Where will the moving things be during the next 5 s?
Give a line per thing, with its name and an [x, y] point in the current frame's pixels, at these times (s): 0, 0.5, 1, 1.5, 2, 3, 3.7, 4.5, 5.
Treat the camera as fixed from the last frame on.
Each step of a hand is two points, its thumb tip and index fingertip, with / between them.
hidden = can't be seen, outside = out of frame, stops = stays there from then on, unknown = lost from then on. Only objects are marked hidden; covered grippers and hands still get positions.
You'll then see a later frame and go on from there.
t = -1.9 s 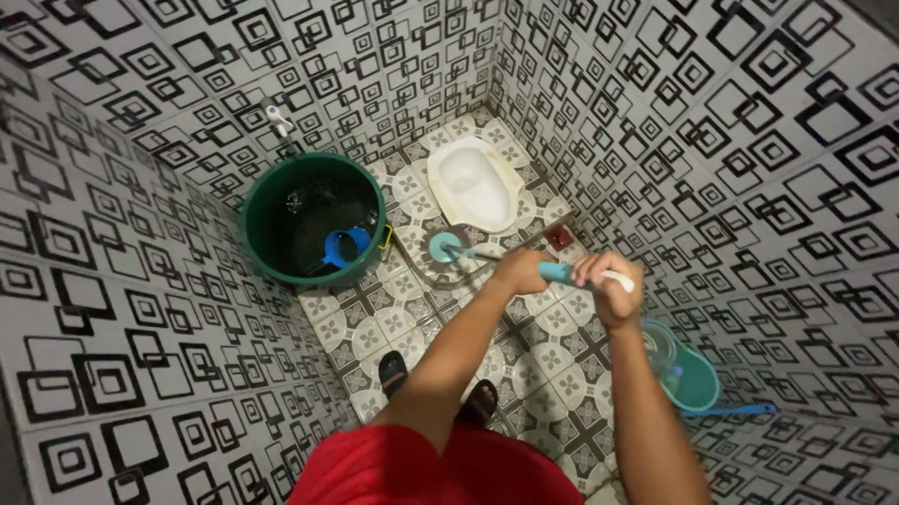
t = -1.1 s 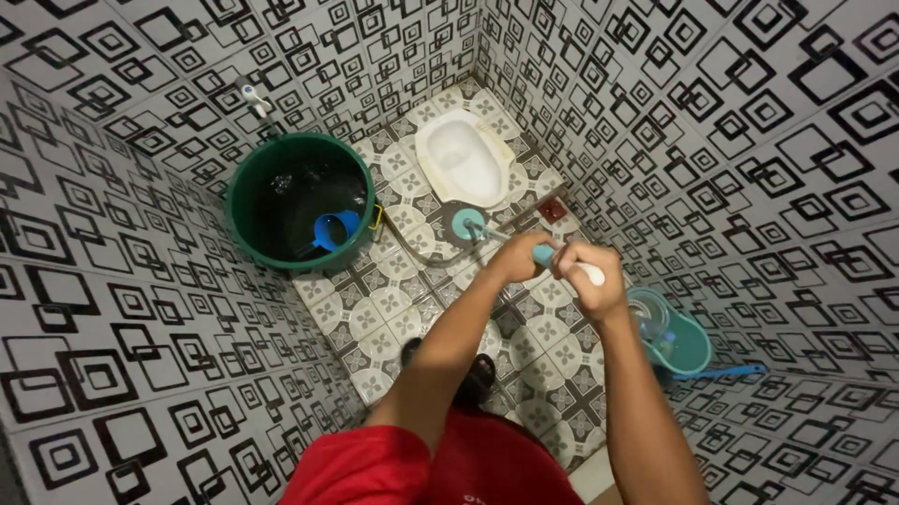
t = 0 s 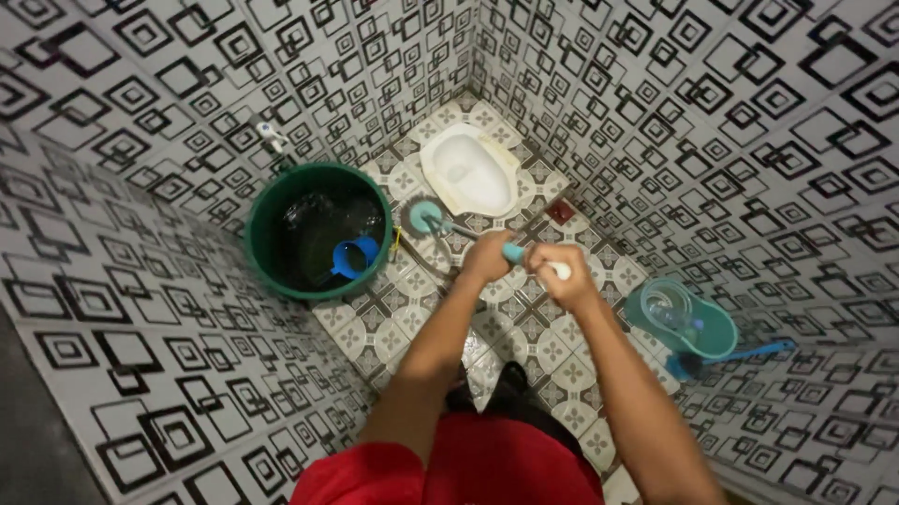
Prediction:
teal spin mop with round head and long handle: [511, 252] [521, 249] [476, 254] [571, 252] [632, 250] [652, 253] [613, 271] [650, 263] [623, 266]
left hand: [512, 259]/[517, 234] [526, 254]/[526, 247] [470, 263]/[467, 237] [558, 261]/[558, 229] [630, 257]/[627, 230] [638, 261]/[643, 243] [598, 279]/[594, 268] [640, 270]/[640, 255] [602, 275]/[604, 265]
right hand: [537, 265]/[537, 270] [555, 256]/[549, 261] [499, 278]/[496, 281] [617, 266]/[609, 269] [685, 260]/[682, 265] [705, 259]/[704, 266] [678, 281]/[667, 284] [703, 279]/[702, 284] [694, 273]/[687, 275]

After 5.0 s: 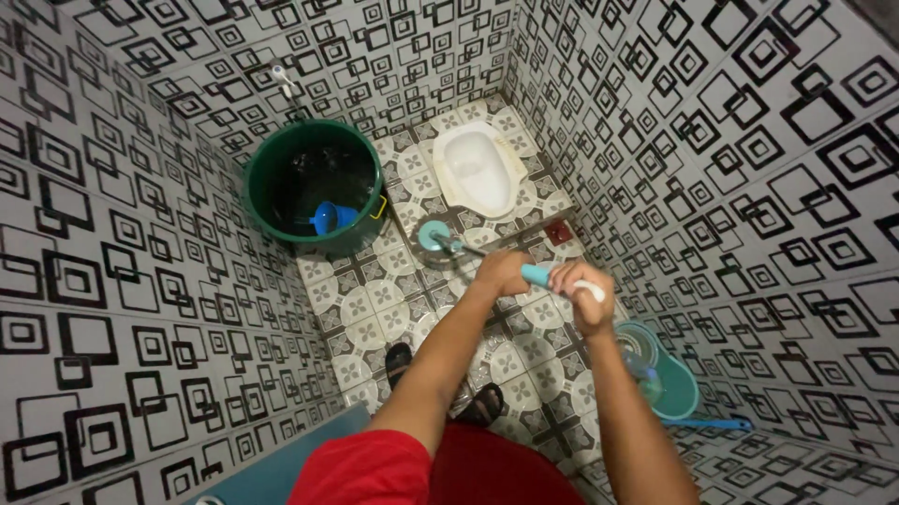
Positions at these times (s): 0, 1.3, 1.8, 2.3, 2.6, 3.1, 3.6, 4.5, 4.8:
teal spin mop with round head and long handle: [532, 275] [513, 263] [451, 214] [400, 141] [419, 135] [438, 132] [412, 142] [415, 137] [405, 138]
left hand: [522, 284]/[529, 276] [512, 277]/[518, 264] [452, 225]/[455, 214] [417, 163]/[417, 138] [422, 157]/[433, 132] [448, 153]/[455, 146] [414, 157]/[423, 146] [423, 157]/[425, 149] [417, 157]/[423, 138]
right hand: [575, 292]/[570, 293] [542, 285]/[538, 287] [457, 233]/[454, 235] [395, 148]/[393, 149] [425, 146]/[422, 149] [446, 126]/[445, 132] [415, 151]/[413, 152] [424, 135]/[420, 141] [415, 141]/[412, 150]

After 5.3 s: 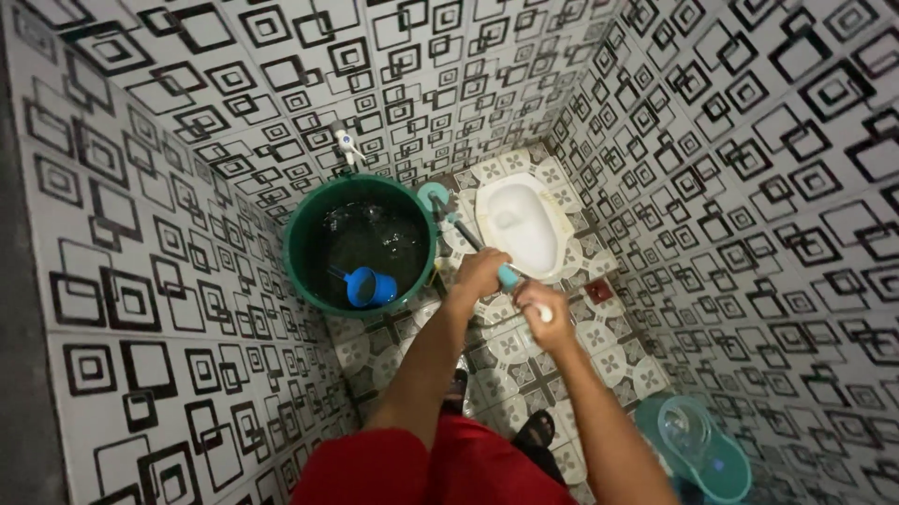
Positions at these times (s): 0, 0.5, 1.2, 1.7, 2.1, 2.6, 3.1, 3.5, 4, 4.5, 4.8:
teal spin mop with round head and long handle: [507, 276] [508, 266] [538, 242] [597, 211] [600, 174] [609, 155] [610, 152] [635, 168] [622, 191] [633, 182] [646, 207]
left hand: [494, 277]/[509, 264] [503, 267]/[512, 256] [531, 253]/[536, 239] [581, 217]/[584, 213] [586, 184]/[587, 179] [601, 163]/[598, 159] [591, 168]/[603, 154] [619, 182]/[629, 177] [600, 207]/[613, 190] [615, 196]/[624, 187] [632, 213]/[642, 204]
right hand: [525, 304]/[519, 310] [522, 296]/[518, 299] [557, 268]/[557, 269] [633, 221]/[629, 220] [637, 164]/[639, 174] [656, 137]/[646, 145] [663, 145]/[655, 146] [682, 177]/[676, 172] [665, 210]/[655, 201] [674, 203]/[666, 196] [668, 231]/[662, 223]

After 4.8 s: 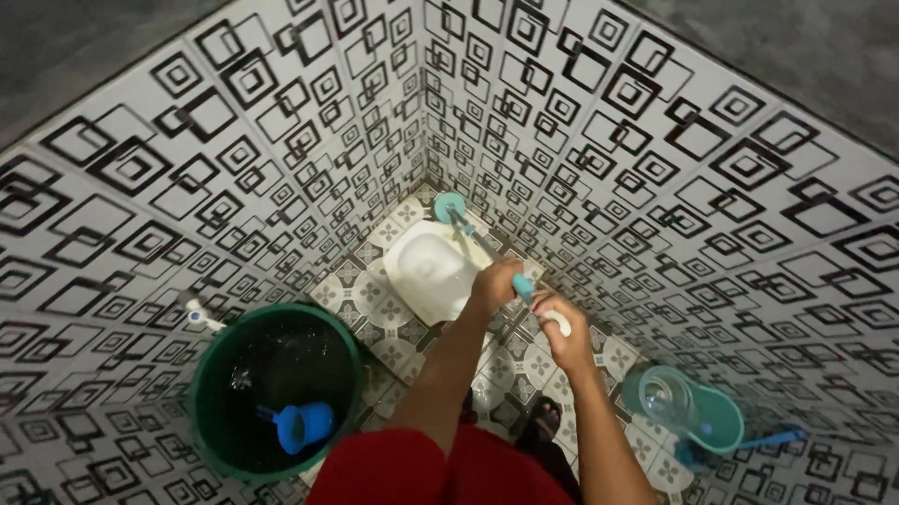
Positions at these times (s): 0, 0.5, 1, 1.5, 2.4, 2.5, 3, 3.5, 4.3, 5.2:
teal spin mop with round head and long handle: [521, 285] [520, 270] [520, 253] [504, 266] [544, 260] [543, 262] [559, 298] [614, 342] [720, 403] [665, 415]
left hand: [517, 282]/[521, 270] [525, 277]/[521, 257] [523, 264]/[523, 242] [515, 277]/[510, 253] [547, 268]/[547, 263] [547, 266]/[544, 265] [561, 304]/[567, 291] [602, 341]/[608, 321] [705, 393]/[697, 382] [655, 405]/[652, 394]
right hand: [545, 321]/[537, 314] [543, 296]/[534, 292] [545, 275]/[537, 272] [520, 286]/[514, 282] [575, 279]/[563, 279] [579, 282]/[564, 278] [584, 332]/[581, 328] [656, 392]/[652, 389] [796, 467]/[783, 461] [706, 463]/[701, 471]

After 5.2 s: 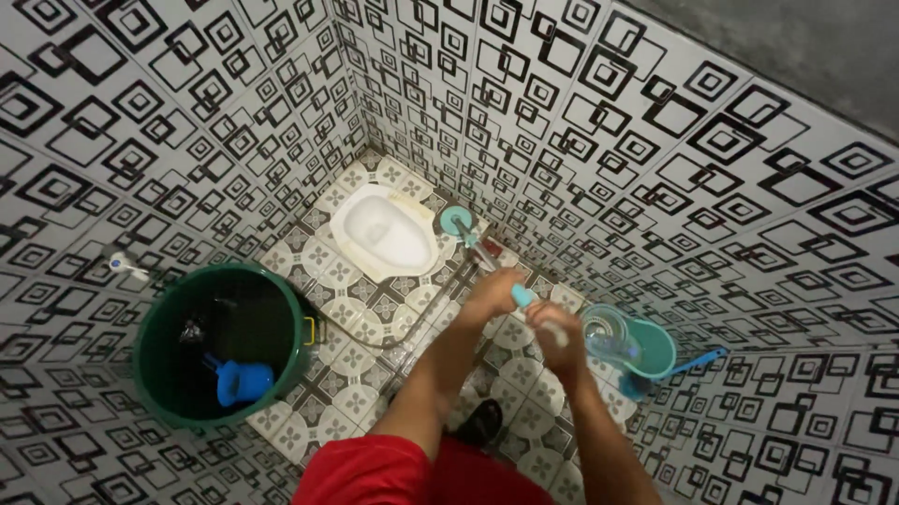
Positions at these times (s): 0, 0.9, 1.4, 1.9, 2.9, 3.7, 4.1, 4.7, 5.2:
teal spin mop with round head and long handle: [520, 295] [535, 272] [512, 274] [515, 285] [464, 302] [475, 306] [476, 298] [458, 276] [456, 276]
left hand: [524, 294]/[523, 286] [525, 277]/[539, 274] [510, 277]/[517, 276] [509, 292]/[515, 285] [475, 304]/[478, 298] [482, 310]/[486, 302] [482, 306]/[482, 299] [461, 284]/[465, 279] [464, 278]/[468, 276]
right hand: [536, 320]/[531, 327] [568, 307]/[560, 304] [534, 301]/[528, 298] [543, 299]/[536, 300] [464, 322]/[461, 330] [476, 339]/[473, 337] [486, 323]/[481, 322] [464, 300]/[462, 300] [450, 303]/[451, 303]

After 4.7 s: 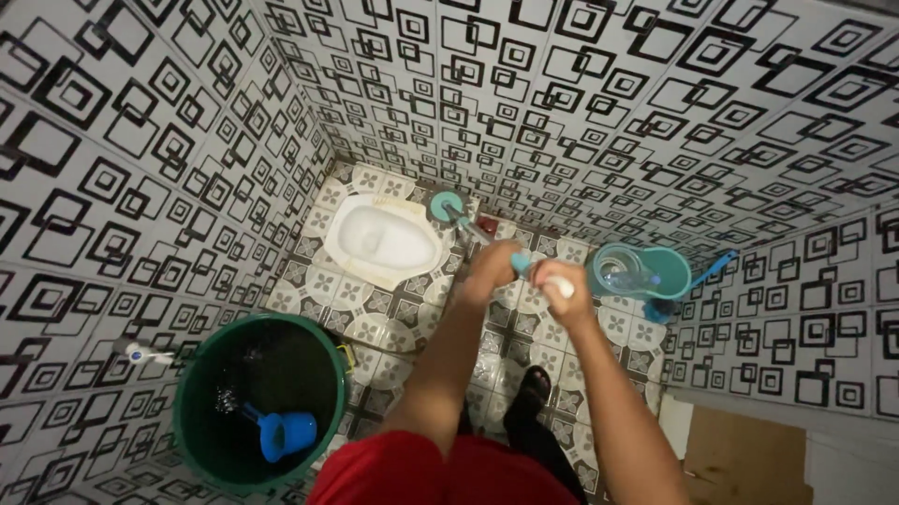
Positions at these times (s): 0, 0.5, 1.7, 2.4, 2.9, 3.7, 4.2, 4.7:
teal spin mop with round head and long handle: [520, 261] [517, 261] [610, 273] [635, 276] [619, 314] [617, 412] [598, 462] [560, 472]
left hand: [518, 266]/[520, 260] [518, 259]/[521, 256] [594, 276]/[593, 259] [619, 267]/[615, 263] [610, 301]/[599, 294] [602, 394]/[599, 377] [581, 432]/[583, 409] [546, 443]/[543, 431]
right hand: [544, 285]/[541, 286] [532, 292]/[532, 292] [670, 293]/[664, 296] [690, 310]/[689, 312] [667, 346]/[670, 350] [683, 477]/[676, 471] outside outside

